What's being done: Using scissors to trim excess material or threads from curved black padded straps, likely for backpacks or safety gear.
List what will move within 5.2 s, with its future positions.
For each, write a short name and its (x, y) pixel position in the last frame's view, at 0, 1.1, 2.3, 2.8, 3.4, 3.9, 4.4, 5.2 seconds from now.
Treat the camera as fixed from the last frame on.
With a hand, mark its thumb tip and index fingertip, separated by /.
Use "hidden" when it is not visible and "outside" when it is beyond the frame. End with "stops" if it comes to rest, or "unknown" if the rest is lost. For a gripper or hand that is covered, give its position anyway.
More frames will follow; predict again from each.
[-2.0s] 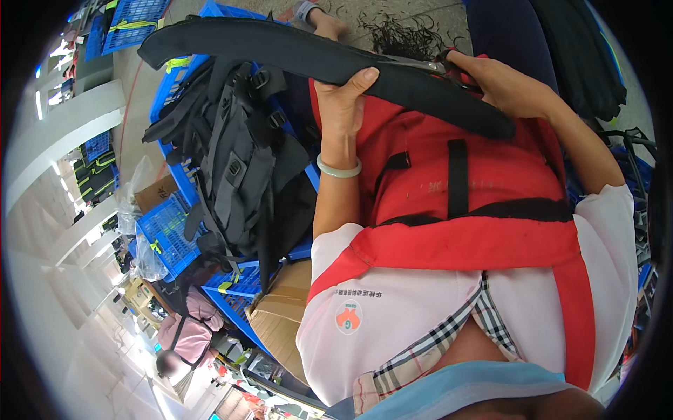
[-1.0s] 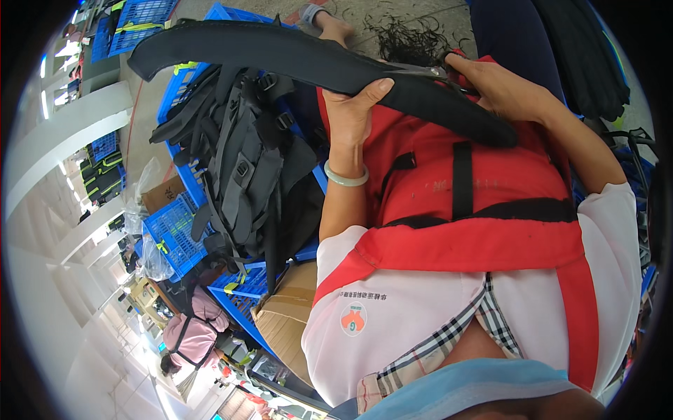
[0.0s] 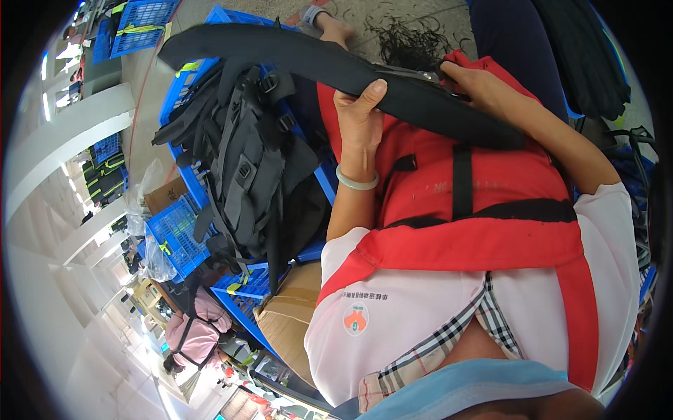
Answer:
metal scissors with black handles: (433, 77) (424, 69) outside (533, 34) hidden (570, 13) outside outside
curved black padded strap: (342, 69) (352, 71) outside (498, 52) hidden outside hidden hidden
left hand: (382, 77)/(373, 72) (376, 75)/(361, 65) outside (480, 54)/(478, 34) (447, 76)/(452, 67) (443, 76)/(443, 69) (357, 54)/(358, 44) (306, 32)/(306, 35)
right hand: (451, 101)/(445, 75) (444, 93)/(435, 65) outside (535, 53)/(546, 45) unknown

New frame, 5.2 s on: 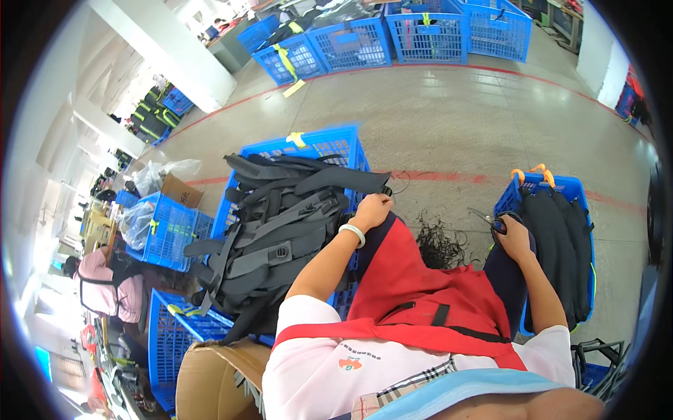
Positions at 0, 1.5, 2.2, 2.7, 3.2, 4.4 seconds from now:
metal scissors with black handles: (493, 222) (507, 225) (484, 217) (505, 211) (499, 216) (490, 215)
left hand: (392, 202)/(390, 203) (436, 249)/(427, 251) (435, 249)/(436, 242) (444, 273)/(443, 261) (445, 256)/(448, 246) (304, 255)/(301, 250)
right hand: (499, 231)/(503, 222) (490, 217)/(491, 219) (480, 225)/(483, 225) (486, 212)/(486, 216) (495, 212)/(495, 216) (487, 221)/(489, 224)

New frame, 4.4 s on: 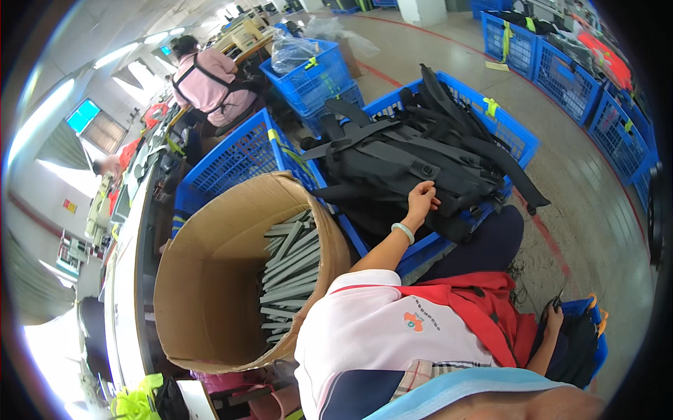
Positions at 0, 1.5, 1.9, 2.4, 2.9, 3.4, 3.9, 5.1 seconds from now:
metal scissors with black handles: (556, 301) (549, 300) (551, 291) (552, 285) (539, 276) (544, 279) (539, 278) (538, 268)
curved black padded strap: (405, 194) (410, 172) (485, 193) (538, 221) (537, 220) (542, 223) (546, 221) (558, 184)
left hand: (437, 189)/(437, 183) (427, 185)/(430, 175) (491, 220)/(494, 205) (520, 288)/(527, 284) (512, 287)/(521, 284) (518, 286)/(528, 280) (515, 288)/(524, 285) (522, 264)/(530, 261)
right hand: (551, 304)/(551, 307) (541, 305)/(544, 309) (543, 289)/(545, 289) (530, 301)/(530, 293) (528, 285)/(521, 283) (530, 283)/(525, 284) (534, 281)/(524, 275) (531, 265)/(527, 259)

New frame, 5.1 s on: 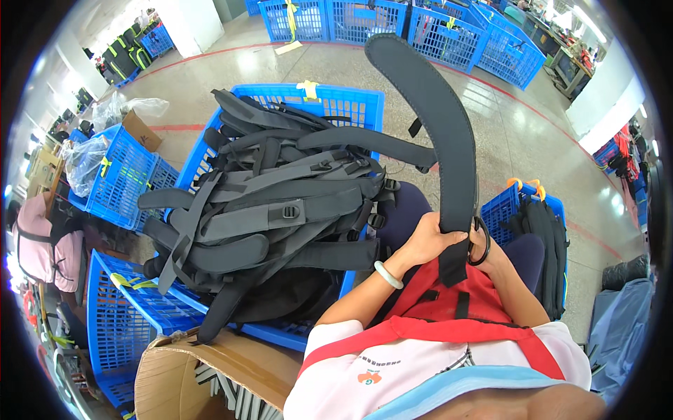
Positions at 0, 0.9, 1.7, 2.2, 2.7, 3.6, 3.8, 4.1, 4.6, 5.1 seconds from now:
metal scissors with black handles: (476, 220) (471, 206) (477, 246) (472, 248) (468, 250) (470, 247) (466, 247) stops
curved black padded strap: (450, 131) (408, 173) (442, 188) (441, 187) (444, 192) (449, 202) (449, 206) (447, 207) (451, 211) (447, 206)
left hand: (464, 235)/(469, 227) (435, 213)/(431, 203) (462, 232)/(460, 220) (463, 240)/(464, 228) unknown
right hand: (469, 226)/(456, 219) (456, 226)/(457, 222) (479, 283)/(480, 251) (470, 284)/(477, 250) (466, 279)/(473, 253) (471, 267)/(476, 250) (467, 272)/(474, 247) (468, 279)/(473, 248) (467, 272)/(474, 249) (465, 271)/(472, 249)

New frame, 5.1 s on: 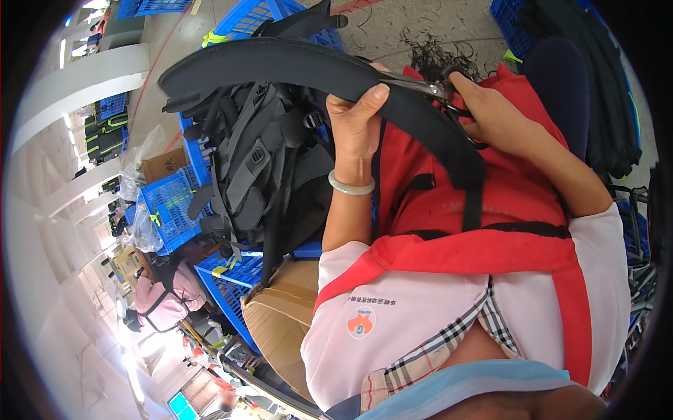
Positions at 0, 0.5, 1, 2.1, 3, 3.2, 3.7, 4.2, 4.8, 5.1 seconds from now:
metal scissors with black handles: (437, 89) (436, 89) (437, 87) (423, 84) (426, 82) (429, 73) (426, 86) stops
curved black padded strap: (342, 73) (346, 77) (352, 77) (349, 84) (346, 82) (347, 80) (346, 85) stops
left hand: (383, 89)/(372, 70) (391, 90)/(382, 80) (374, 90)/(368, 72) (381, 90)/(365, 78) (366, 83)/(351, 73) (362, 82)/(349, 72) (366, 92)/(351, 78) (378, 95)/(367, 84) (367, 84)/(348, 72) (368, 86)/(351, 75)
right hand: (458, 122)/(452, 88) (457, 121)/(449, 81) (454, 116)/(449, 83) (447, 115)/(439, 76) (451, 114)/(442, 80) (459, 104)/(448, 71) (448, 147)/(445, 87) (440, 143)/(440, 86) (431, 132)/(440, 83) (430, 134)/(439, 88)

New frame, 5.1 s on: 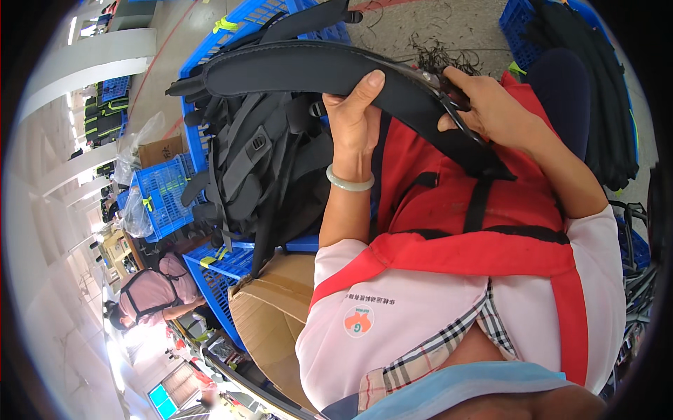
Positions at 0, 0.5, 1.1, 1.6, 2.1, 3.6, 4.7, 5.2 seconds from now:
metal scissors with black handles: (433, 82) (440, 67) (437, 47) (440, 20) (437, 28) (442, 51) (455, 47) (468, 57)
curved black padded strap: (363, 72) (368, 64) (358, 50) (359, 28) (374, 23) (393, 56) (421, 58) (437, 78)
left hand: (381, 74)/(365, 62) (375, 61)/(355, 44) (379, 46)/(356, 31) (343, 12)/outside (371, 16)/outside (371, 42)/(353, 23) (386, 41)/(335, 15) (405, 49)/(402, 35)
right hand: (436, 128)/(447, 85) (440, 111)/(458, 83) (445, 98)/(461, 62) (442, 63)/(456, 29) (436, 61)/(447, 31) (438, 88)/(453, 58) (453, 85)/(464, 60) (472, 103)/(483, 68)

